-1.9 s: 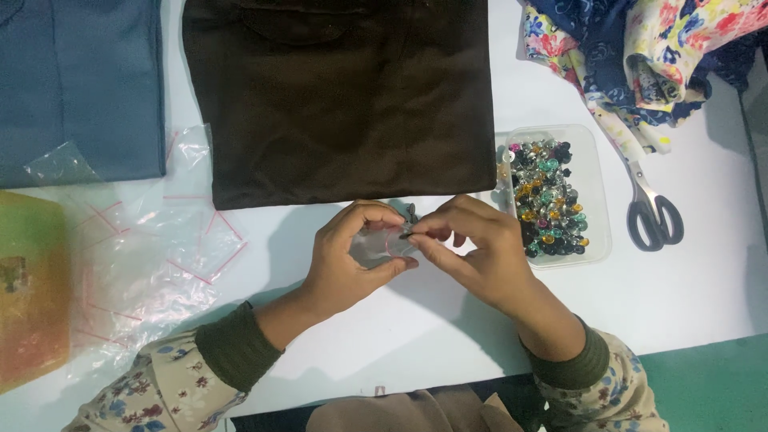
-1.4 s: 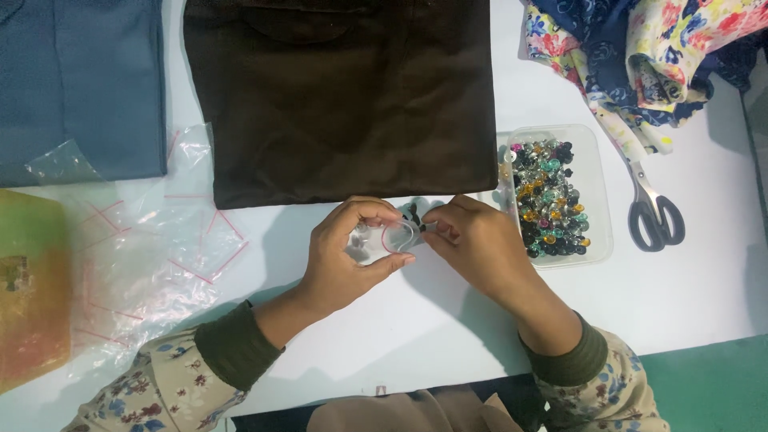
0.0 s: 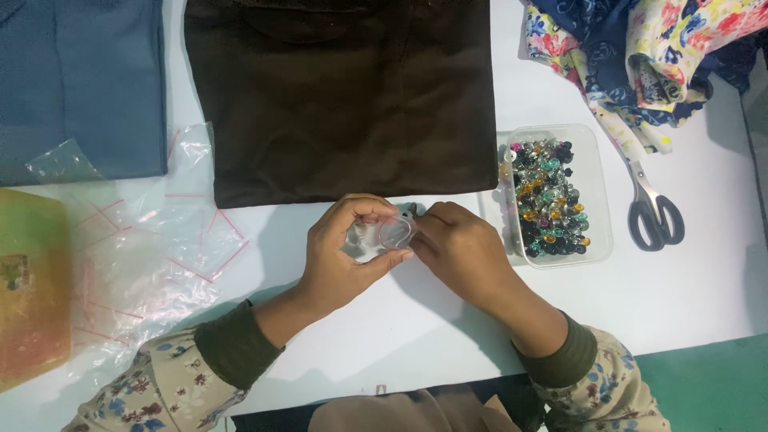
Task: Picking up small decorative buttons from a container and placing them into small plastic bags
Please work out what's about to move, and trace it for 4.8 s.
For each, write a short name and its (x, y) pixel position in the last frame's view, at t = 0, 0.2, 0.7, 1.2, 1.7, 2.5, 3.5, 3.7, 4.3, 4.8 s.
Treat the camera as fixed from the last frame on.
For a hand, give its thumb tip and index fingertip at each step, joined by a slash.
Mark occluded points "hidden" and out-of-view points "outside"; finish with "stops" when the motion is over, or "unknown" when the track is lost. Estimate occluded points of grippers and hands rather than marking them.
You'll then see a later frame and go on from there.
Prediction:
small clear zip bag with red seal: (379, 235) (379, 235) (381, 238) (380, 234) (382, 234) (378, 229) (379, 229) (378, 227) (369, 227) (363, 232)
small dark button: hidden hidden hidden hidden hidden (412, 210) (412, 210) (412, 210) (409, 217) (379, 239)
left hand: (411, 245)/(392, 213) (410, 246)/(390, 214) (414, 249)/(397, 215) (408, 245)/(388, 212) (411, 248)/(390, 212) (410, 245)/(387, 207) (412, 242)/(385, 208) (410, 240)/(383, 205) (403, 240)/(375, 204) (399, 246)/(366, 204)
right hand: (419, 236)/(416, 225) (422, 233)/(417, 227) (407, 237)/(406, 226) (422, 224)/(424, 214) (419, 217)/(419, 210) outside unknown

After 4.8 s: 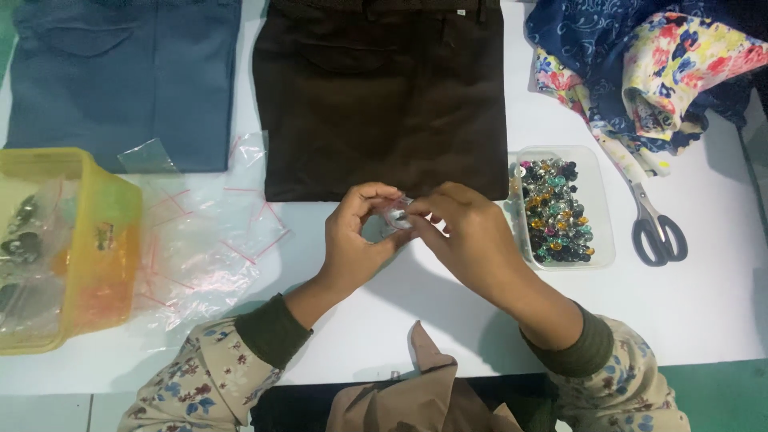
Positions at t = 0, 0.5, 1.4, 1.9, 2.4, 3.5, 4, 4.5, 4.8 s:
small clear zip bag with red seal: (390, 216) (380, 223) (383, 223) (380, 220) (378, 218) (192, 295) outside outside outside
left hand: (420, 230)/(394, 193) (408, 236)/(378, 196) (408, 237)/(380, 196) (397, 228)/(374, 196) (401, 231)/(375, 191) (172, 266)/(175, 259) outside (16, 219)/(7, 212) (10, 210)/(6, 207)
right hand: (416, 217)/(411, 209) (426, 217)/(425, 206) (419, 203)/(416, 188) (414, 221)/(410, 211) (391, 214)/(390, 204) (200, 260)/(194, 261) outside (83, 213)/(85, 213) (41, 211)/(50, 189)

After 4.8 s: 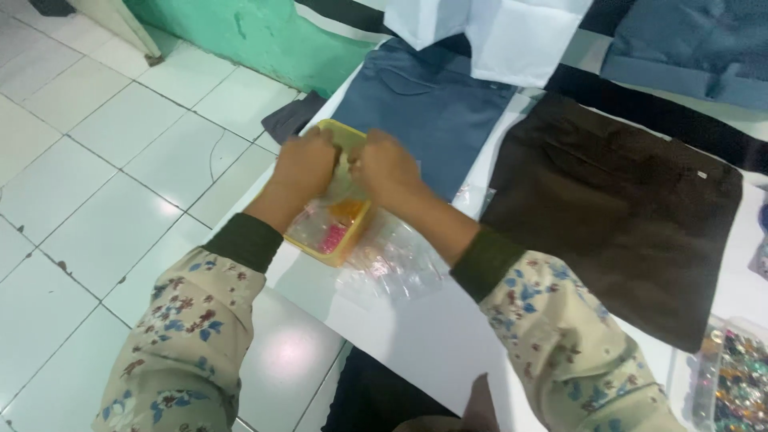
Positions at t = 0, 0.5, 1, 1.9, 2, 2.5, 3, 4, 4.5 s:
round silver button: hidden hidden hidden hidden hidden hidden (754, 358) (564, 290) (563, 287)
round silver button: hidden hidden hidden hidden hidden hidden outside (572, 292) (572, 294)
left hand: (329, 158)/(327, 155) (560, 200)/(562, 202) (739, 362)/(748, 354) (729, 362)/(739, 360) (732, 366)/(741, 361) (737, 371)/(737, 364) (767, 358)/outside (571, 285)/(577, 287) (616, 308)/(630, 304)
right hand: (358, 167)/(367, 157) (591, 236)/(594, 222) outside (754, 392)/(755, 377) (748, 392)/(756, 379) outside outside (586, 299)/(581, 290) (650, 314)/(652, 300)

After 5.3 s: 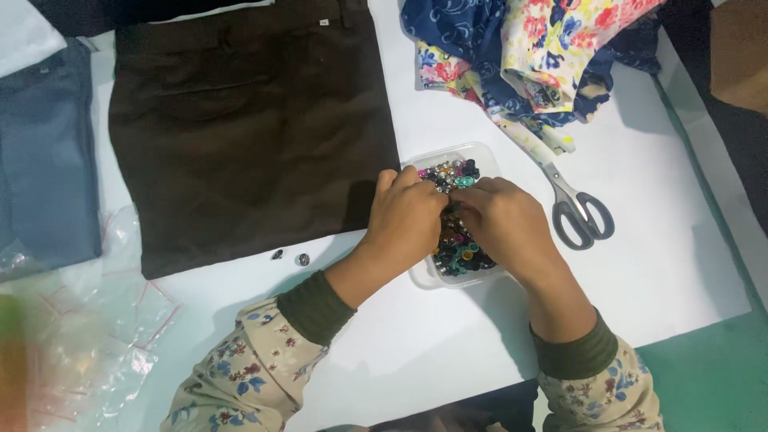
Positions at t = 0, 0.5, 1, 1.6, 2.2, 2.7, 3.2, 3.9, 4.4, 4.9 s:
round silver button: hidden hidden hidden (433, 195) (296, 254) (280, 261) (281, 261) (282, 268) stops
left hand: (436, 211)/(439, 210) (437, 215)/(441, 212) (445, 212)/(448, 208) (423, 203)/(431, 199) (285, 262)/(283, 254) (267, 271)/(267, 260) (272, 270)/(267, 260) (440, 218)/(437, 218) (437, 210)/(430, 217) (435, 213)/(431, 218)
right hand: (465, 212)/(456, 200) (467, 213)/(460, 205) (468, 207)/(461, 198) (458, 189)/(457, 181) (328, 268)/(321, 267) (295, 270)/(289, 267) (296, 267)/(290, 259) (456, 206)/(452, 196) (458, 209)/(451, 201) (462, 203)/(458, 199)

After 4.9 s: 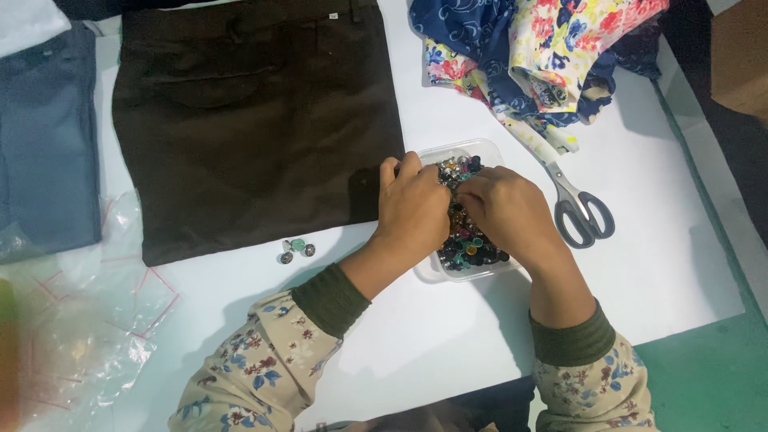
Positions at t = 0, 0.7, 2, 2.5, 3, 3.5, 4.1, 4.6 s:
round silver button: hidden hidden (323, 212) (292, 253) (295, 258) stops
round silver button: hidden hidden (362, 245) (309, 247) (306, 256) (309, 257) stops
left hand: (440, 206)/(435, 211) (442, 203)/(441, 207) (311, 222)/(318, 211) (281, 264)/(277, 257) (286, 269)/(277, 259) (377, 268)/(383, 262) (443, 196)/(443, 197) (441, 193)/(443, 190)
right hand: (466, 197)/(463, 193) (468, 197)/(465, 193) (362, 251)/(359, 248) (304, 249)/(305, 249) (299, 256)/(300, 253) (404, 193)/(399, 188) (474, 192)/(463, 179) (471, 197)/(464, 191)

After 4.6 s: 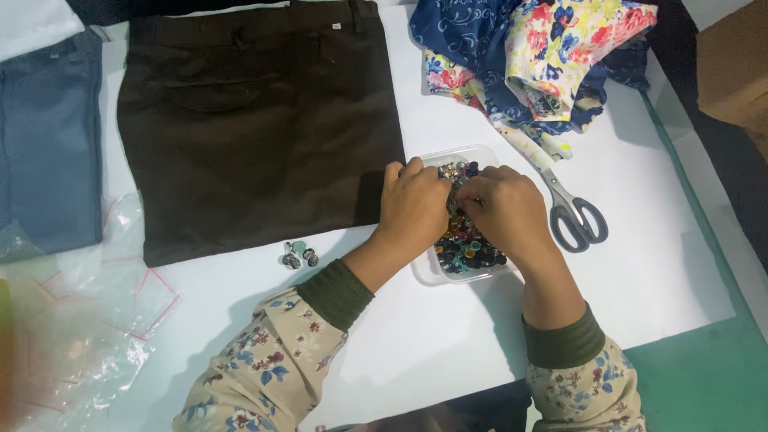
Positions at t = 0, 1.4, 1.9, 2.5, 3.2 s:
left hand: (438, 199)/(440, 196) (438, 203)/(440, 206) (438, 202)/(434, 210) (446, 201)/(453, 189) (392, 221)/(391, 225)
right hand: (467, 203)/(460, 197) (466, 198)/(460, 190) (462, 200)/(458, 193) (463, 197)/(460, 186) (409, 225)/(412, 206)

